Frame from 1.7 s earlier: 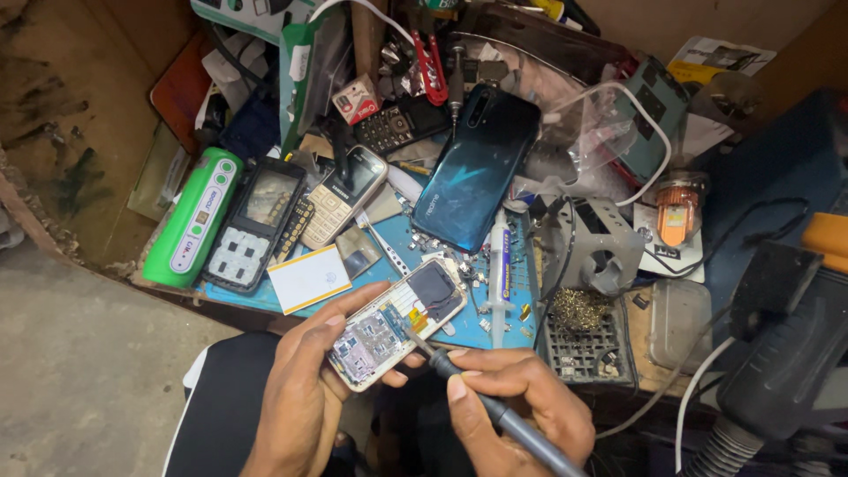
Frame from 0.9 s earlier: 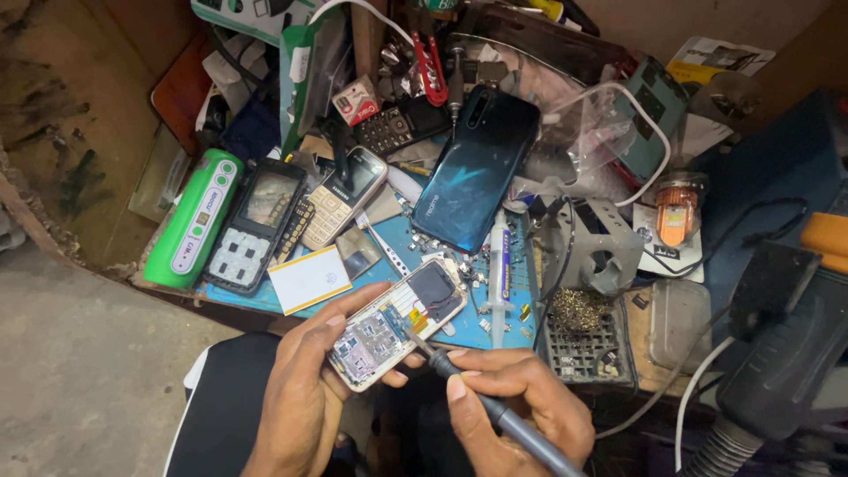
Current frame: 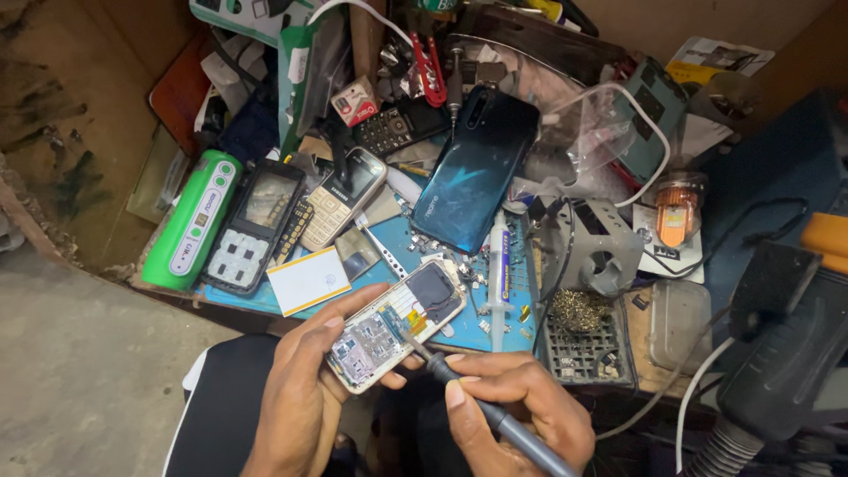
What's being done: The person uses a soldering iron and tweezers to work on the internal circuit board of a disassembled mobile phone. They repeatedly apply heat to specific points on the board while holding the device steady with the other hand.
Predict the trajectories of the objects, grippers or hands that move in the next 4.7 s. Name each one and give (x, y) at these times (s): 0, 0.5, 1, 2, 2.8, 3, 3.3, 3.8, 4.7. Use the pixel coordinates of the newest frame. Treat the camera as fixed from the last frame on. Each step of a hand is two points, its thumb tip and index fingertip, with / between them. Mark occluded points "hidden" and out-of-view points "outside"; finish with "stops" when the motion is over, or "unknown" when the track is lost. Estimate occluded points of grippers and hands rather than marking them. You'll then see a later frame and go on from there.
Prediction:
right hand: (455, 386)/(474, 391) (460, 383)/(475, 385) (459, 380)/(475, 385) (451, 389)/(466, 377) (446, 381)/(461, 372) (446, 379)/(458, 370) (446, 378)/(460, 367) (449, 381)/(466, 372) (457, 383)/(471, 380)

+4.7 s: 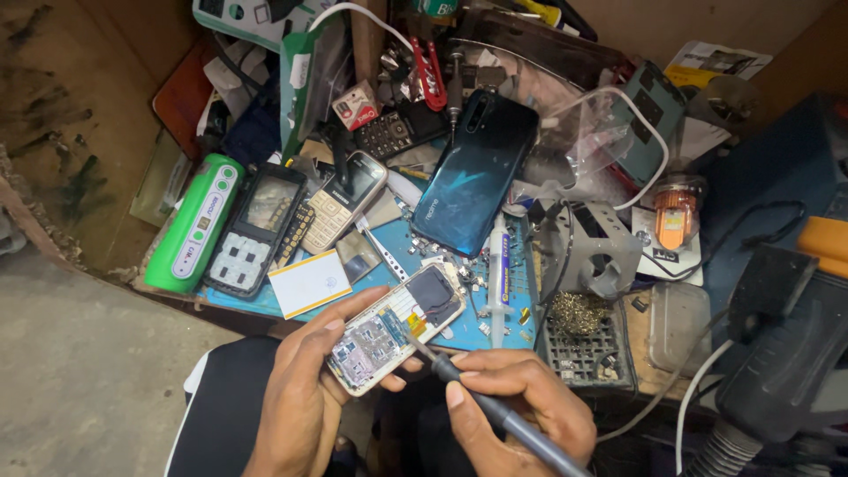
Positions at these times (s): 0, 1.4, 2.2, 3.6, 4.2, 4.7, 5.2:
right hand: (456, 387)/(470, 384) (466, 387)/(483, 386) (461, 398)/(475, 395) (454, 391)/(467, 388) (452, 391)/(462, 388) (449, 387)/(462, 384) (442, 387)/(453, 381)

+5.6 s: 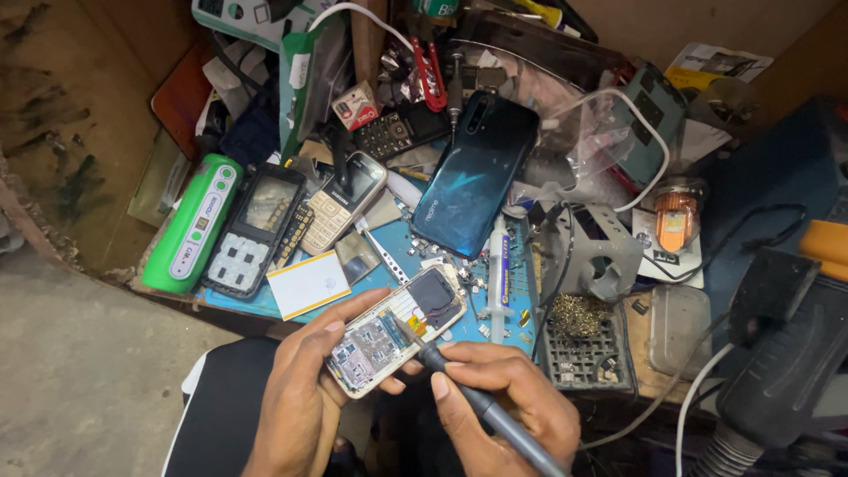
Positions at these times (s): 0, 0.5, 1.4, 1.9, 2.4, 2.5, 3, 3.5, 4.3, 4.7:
grey soldering iron: (482, 404) (481, 404) (491, 408) (491, 413) (496, 421) (487, 424) (501, 422) (501, 430) (504, 438) (508, 437)
left hand: (334, 322)/(385, 297) (334, 323)/(385, 297) (335, 324)/(386, 298) (334, 325)/(385, 300) (335, 332)/(380, 305) (338, 327)/(383, 302) (330, 329)/(377, 302) (326, 328)/(366, 309) (333, 329)/(368, 303) (332, 329)/(373, 301)
right hand: (439, 379)/(452, 373) (437, 379)/(451, 373) (448, 381)/(461, 378) (450, 385)/(465, 385) (458, 390)/(472, 393) (455, 396)/(472, 399) (467, 395)/(483, 400) (466, 401)/(484, 407) (463, 412)/(482, 408) (468, 410)/(482, 406)

